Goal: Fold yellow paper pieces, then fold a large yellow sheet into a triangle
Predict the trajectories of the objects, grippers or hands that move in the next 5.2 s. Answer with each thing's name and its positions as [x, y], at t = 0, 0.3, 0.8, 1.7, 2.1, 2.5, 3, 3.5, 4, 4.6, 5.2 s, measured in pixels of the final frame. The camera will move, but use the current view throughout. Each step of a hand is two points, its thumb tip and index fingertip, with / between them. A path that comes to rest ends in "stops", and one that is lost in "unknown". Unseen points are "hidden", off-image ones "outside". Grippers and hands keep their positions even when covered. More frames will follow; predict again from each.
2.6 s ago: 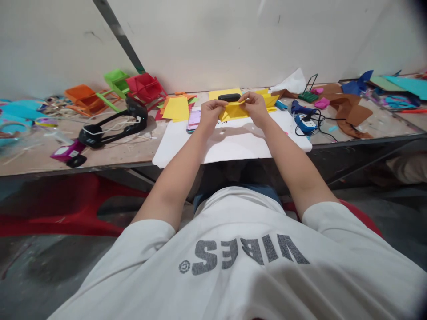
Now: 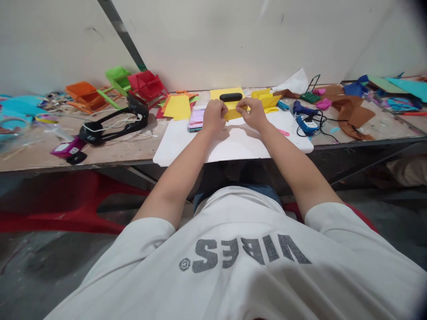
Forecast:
folded yellow paper piece: [232, 113] [234, 111] [234, 112] [233, 110] [234, 108] [234, 107] [234, 106] [237, 106] [237, 111] [234, 109] [230, 112]
left hand: [227, 110]/[223, 114] [234, 110]/[228, 115] [232, 110]/[227, 114] [228, 113]/[226, 113] [227, 115]/[225, 113] [232, 112]/[227, 106] [235, 112]/[229, 103] [233, 102]/[229, 106] [237, 117]/[232, 114] [234, 112]/[233, 113] [231, 108]/[227, 112]
right hand: [232, 107]/[236, 110] [230, 109]/[233, 111] [229, 108]/[233, 110] [234, 102]/[239, 106] [230, 110]/[238, 103] [231, 106]/[239, 101] [234, 106]/[239, 104] [235, 105]/[242, 103] [237, 108]/[241, 104] [229, 106]/[240, 98] [227, 105]/[236, 104]

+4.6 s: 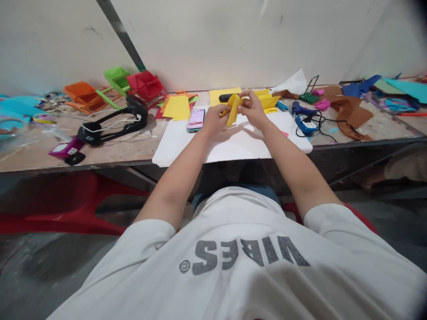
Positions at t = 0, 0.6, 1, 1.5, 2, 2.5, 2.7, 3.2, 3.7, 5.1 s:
left hand: [233, 112]/[233, 114] [231, 109]/[227, 112] [229, 111]/[227, 111] [233, 108]/[226, 115] [235, 110]/[222, 116] [235, 112]/[222, 116] [235, 110]/[226, 110] [233, 106]/[227, 109] [234, 107]/[226, 112] [235, 106]/[224, 114]
right hand: [228, 106]/[239, 98] [227, 106]/[236, 104] [232, 110]/[235, 107] [229, 110]/[236, 108] [230, 111]/[236, 108] [232, 112]/[234, 109] [231, 111]/[235, 109] [230, 108]/[235, 107] [229, 106]/[234, 109] [234, 99]/[237, 106]

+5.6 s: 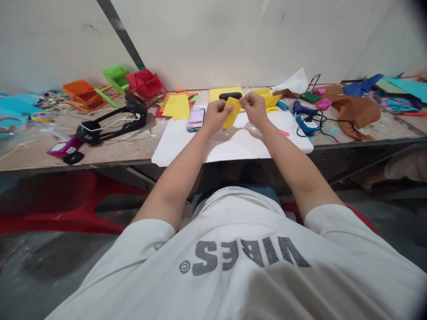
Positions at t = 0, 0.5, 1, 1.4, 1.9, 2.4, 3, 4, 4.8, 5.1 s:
folded yellow paper piece: [232, 112] [241, 109] [237, 99] [236, 102] [234, 103] [232, 107] stops
left hand: [235, 104]/[227, 111] [234, 105]/[233, 101] [235, 108]/[231, 101] [236, 109]/[231, 104] [235, 105]/[229, 112] [234, 109]/[225, 114] [233, 107]/[226, 112] [234, 108]/[229, 109] [232, 105]/[226, 107] [233, 103]/[225, 106]
right hand: [235, 95]/[242, 104] [231, 100]/[243, 102] [236, 99]/[240, 104] [230, 100]/[241, 96] [231, 99]/[239, 89] unknown

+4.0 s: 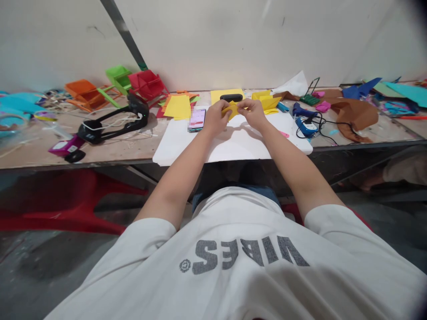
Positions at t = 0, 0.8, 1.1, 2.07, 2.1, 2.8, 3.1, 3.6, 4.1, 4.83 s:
left hand: [235, 109]/[229, 110] [233, 106]/[227, 108] [234, 104]/[226, 107] [238, 108]/[230, 105] [237, 107]/[229, 105] [226, 103]/[220, 109] [221, 97]/[214, 108] [220, 105]/[218, 109] [224, 105]/[222, 109] [228, 114]/[228, 110]
right hand: [234, 109]/[237, 109] [235, 104]/[239, 110] [232, 104]/[239, 109] [238, 99]/[243, 106] [239, 98]/[244, 105] [241, 95]/[245, 104] [236, 98]/[243, 106] [240, 100]/[244, 105] [237, 103]/[242, 109] [231, 109]/[239, 114]

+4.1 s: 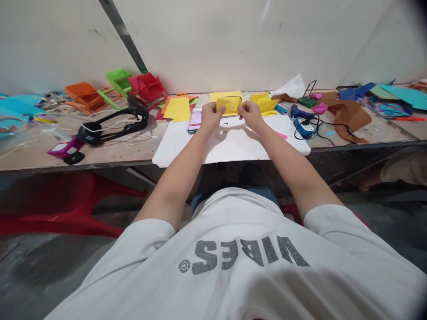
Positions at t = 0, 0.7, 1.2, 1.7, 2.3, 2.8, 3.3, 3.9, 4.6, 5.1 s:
folded yellow paper piece: [229, 106] [230, 112] [229, 122] [229, 125] [229, 126] [232, 127] [229, 126] [225, 124] [234, 113] [252, 112]
folded yellow paper piece: [270, 106] [270, 106] [270, 106] [263, 109] [229, 111] [230, 114] hidden hidden hidden hidden
folded yellow paper piece: [260, 97] [260, 97] [260, 97] [260, 97] [260, 97] [257, 100] [251, 84] [225, 109] [235, 107] [256, 105]
blue utility knife: [280, 109] [280, 109] [280, 109] [280, 109] [280, 109] [280, 109] [280, 109] [280, 109] [280, 109] [271, 102]
left hand: [223, 107]/[221, 111] [227, 115]/[227, 112] [229, 117]/[225, 117] [228, 122]/[229, 115] [232, 101]/[232, 112] [231, 117]/[228, 106] unknown
right hand: [236, 105]/[241, 111] [230, 111]/[237, 116] [239, 107]/[240, 108] [267, 106]/[266, 106] [238, 119]/[233, 121] [265, 96]/[259, 86] [257, 86]/[253, 85] [232, 119]/[223, 120] [231, 117]/[231, 109] [272, 107]/[274, 95]

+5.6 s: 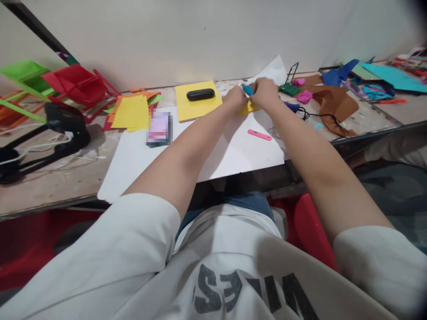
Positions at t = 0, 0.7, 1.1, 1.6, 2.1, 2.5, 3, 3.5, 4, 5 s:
blue utility knife: [248, 90] [254, 104] stops
large yellow sheet: [199, 104] [199, 104] [199, 104] [203, 105] [185, 94] [202, 112] [205, 114] [209, 147] [221, 170] [200, 146]
left hand: [247, 98]/[245, 97] [198, 117]/[194, 115] [197, 107]/[191, 112] [203, 101]/[204, 112] [202, 116]/[206, 119] [198, 124]/[197, 120] [190, 120]/[194, 122] [193, 180]/[193, 183] [192, 179]/[200, 180] [216, 166]/[217, 169]
right hand: [248, 98]/[248, 92] [213, 90]/[214, 95] [213, 104]/[212, 108] [212, 107]/[211, 110] [212, 118]/[209, 111] [218, 119]/[215, 119] [221, 118]/[217, 115] [245, 152]/[240, 156] [270, 164]/[268, 165] [223, 148]/[219, 152]

